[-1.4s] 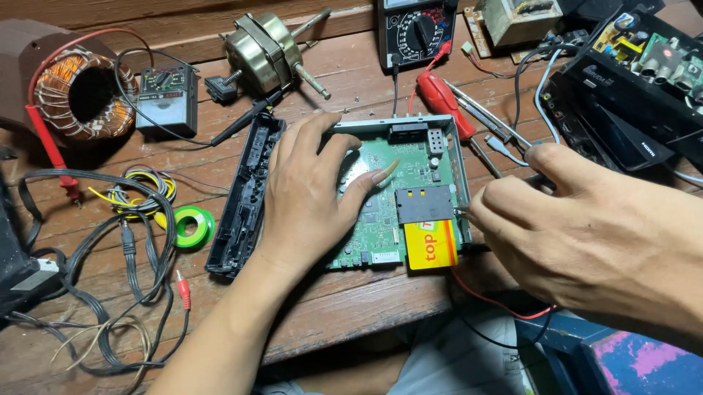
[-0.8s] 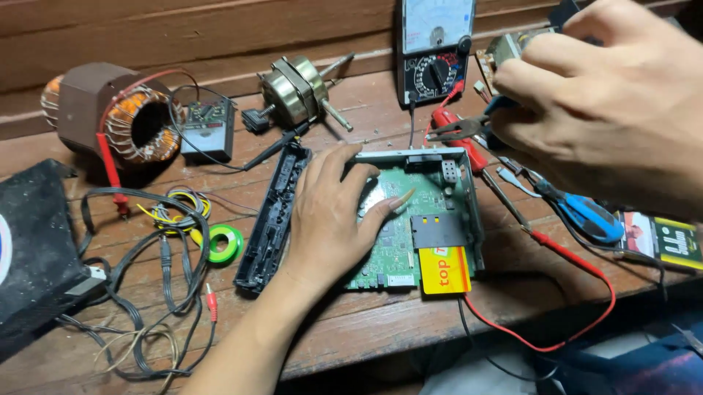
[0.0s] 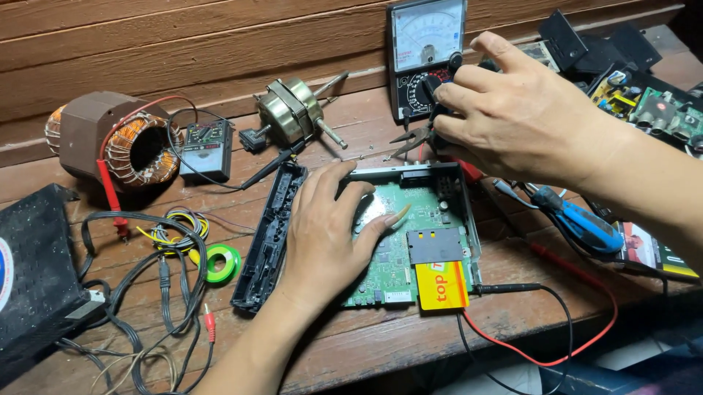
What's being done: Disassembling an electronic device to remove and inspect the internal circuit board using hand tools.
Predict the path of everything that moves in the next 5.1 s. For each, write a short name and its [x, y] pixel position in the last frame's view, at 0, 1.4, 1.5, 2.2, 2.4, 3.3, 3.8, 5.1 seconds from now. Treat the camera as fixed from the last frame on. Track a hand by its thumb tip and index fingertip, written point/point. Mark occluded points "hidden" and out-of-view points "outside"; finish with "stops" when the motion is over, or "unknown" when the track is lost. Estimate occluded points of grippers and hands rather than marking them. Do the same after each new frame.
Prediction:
open metal set-top box chassis with green circuit board: [404, 233] [402, 233] [403, 233] [430, 221] [441, 207] [473, 215] [466, 217] [391, 168]
black-handled pliers: [433, 132] [532, 188] stops
left hand: [391, 215]/[369, 191] [350, 189]/[341, 162] [347, 186]/[341, 162] [321, 168]/[335, 140] [353, 196]/[393, 185] [398, 256]/[424, 210] [400, 253]/[421, 209] [317, 266]/[308, 167]
right hand: [453, 134]/[456, 128] [502, 212]/[539, 219] [478, 219]/[516, 228] [495, 148]/[530, 173] [486, 124]/[495, 135] [473, 114]/[459, 117] [460, 103]/[440, 119] [483, 146]/[464, 151]

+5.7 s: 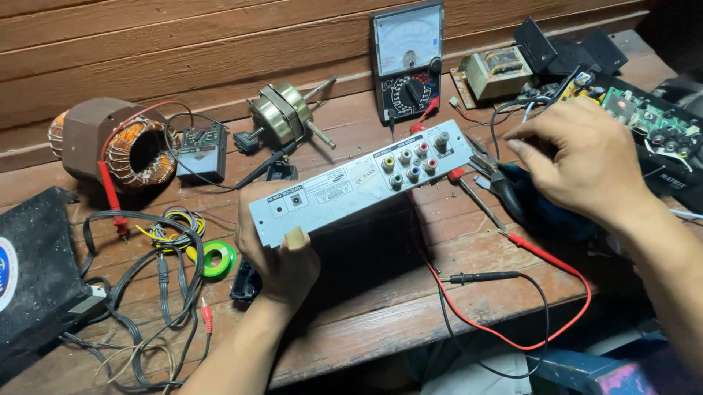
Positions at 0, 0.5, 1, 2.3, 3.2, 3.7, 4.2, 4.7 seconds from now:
open metal set-top box chassis with green circuit board: [362, 187] [377, 202] [379, 205] [391, 209] [397, 215] [409, 235] [407, 234] [415, 243]
thin metal precision screwdriver: hidden hidden hidden [496, 202] [486, 201] [505, 208] [504, 210] [506, 219]
left hand: [285, 233]/[294, 197] [312, 252]/[309, 200] [321, 241]/[310, 203] [332, 270]/[319, 205] [353, 280]/[326, 212] [392, 303]/[344, 231] [386, 305]/[342, 230] [396, 312]/[349, 238]
right hand: [514, 140]/[516, 137] [482, 169]/[484, 167] [472, 155]/[484, 151] [521, 211]/[520, 198] [523, 196]/[565, 230] [512, 196]/[577, 239] [564, 236]/[571, 240] [504, 225]/[574, 258]

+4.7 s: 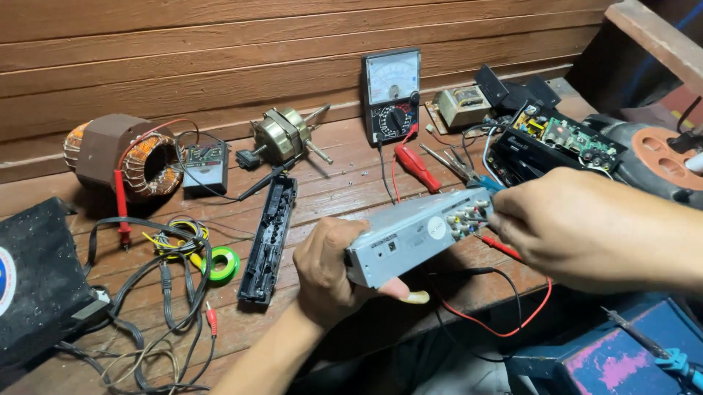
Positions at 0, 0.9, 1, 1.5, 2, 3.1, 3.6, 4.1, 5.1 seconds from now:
open metal set-top box chassis with green circuit board: [420, 234] [423, 239] [424, 237] [417, 234] [390, 221] [379, 203] [378, 173] [415, 125] [345, 153]
thin metal precision screwdriver: [485, 221] [485, 232] [487, 232] [483, 221] [512, 209] hidden [439, 221] stops
left hand: [408, 291]/[364, 234] [413, 304]/[368, 238] [411, 302]/[370, 237] [403, 290]/[360, 233] [333, 258]/[324, 217] [321, 232]/[316, 206] [312, 215]/[295, 163] [295, 194]/[294, 157] [281, 171]/[289, 151]
right hand: [486, 221]/[540, 243] [535, 231]/[546, 251] [502, 238]/[541, 242] [500, 222]/[537, 242] [524, 219]/[518, 212] [428, 216]/[409, 162] [423, 178]/[418, 151] [477, 139]/[470, 151] [353, 260]/[348, 209]

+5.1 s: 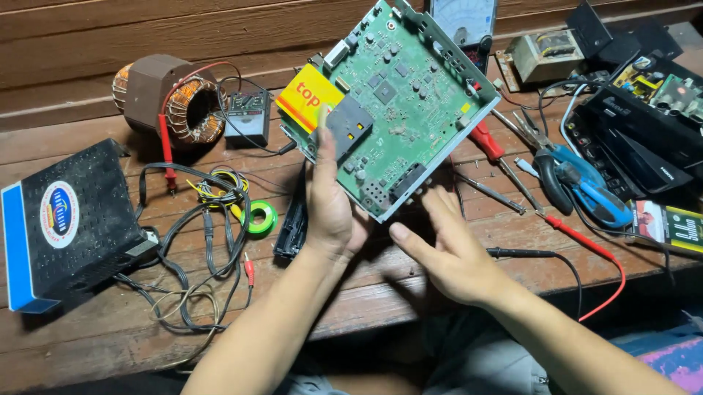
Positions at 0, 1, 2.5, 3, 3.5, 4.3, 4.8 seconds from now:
open metal set-top box chassis with green circuit board: [395, 110] [388, 113] [424, 143] [420, 142] [396, 114] [351, 119] [352, 120]
long blue-handled screwdriver: [573, 176] [573, 176] [594, 188] [559, 225] [529, 257] [477, 262] [481, 253]
left hand: [322, 127]/[333, 104] [344, 165]/[343, 128] [334, 136]/[370, 122] [329, 131]/[356, 114] [309, 131]/[341, 108] [284, 143]/[309, 123] [284, 144]/[309, 124]
right hand: [393, 231]/[392, 175] [435, 215]/[447, 207] [612, 210]/[625, 191] unknown

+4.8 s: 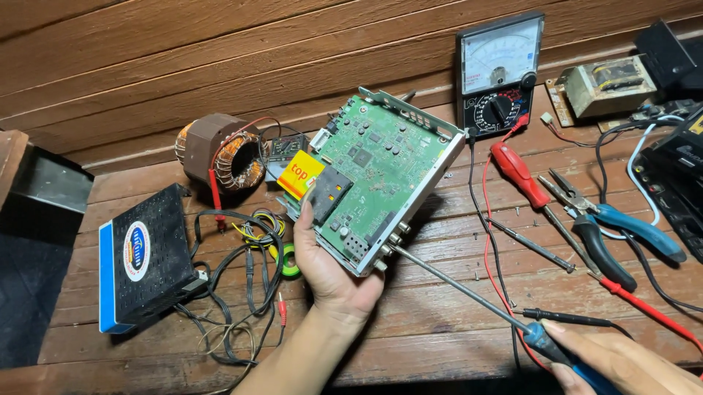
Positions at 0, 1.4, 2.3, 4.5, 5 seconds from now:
open metal set-top box chassis with green circuit board: [376, 176] [398, 183] [456, 226] [456, 197] [455, 200]
long blue-handled screwdriver: [511, 320] [507, 341] [532, 376] hidden hidden
left hand: [308, 204]/[335, 178] [351, 213]/[364, 190] [417, 230]/[410, 215] [466, 267]/[454, 253] [466, 270]/[453, 253]
right hand: [556, 376]/[541, 313] [559, 392]/[538, 345] outside/[562, 389] unknown

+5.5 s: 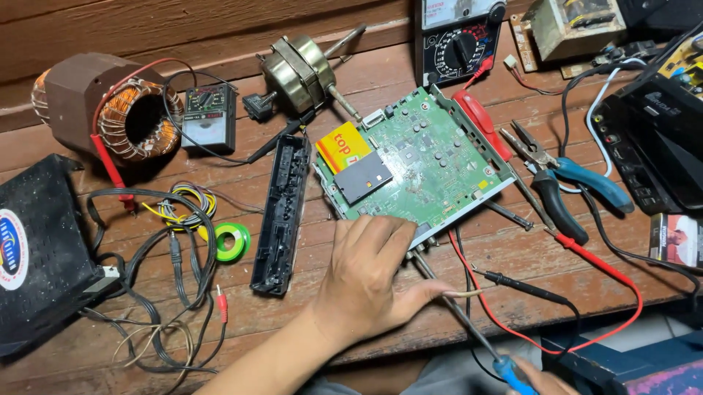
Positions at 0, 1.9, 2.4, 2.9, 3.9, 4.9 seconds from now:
long blue-handled screwdriver: [481, 340] hidden hidden [492, 322] [488, 319] [484, 318]
left hand: [455, 290]/[415, 233] [457, 284]/[416, 231] [455, 284]/[414, 232] [449, 282]/[412, 233] [437, 289]/[417, 216] [433, 301]/[418, 235]

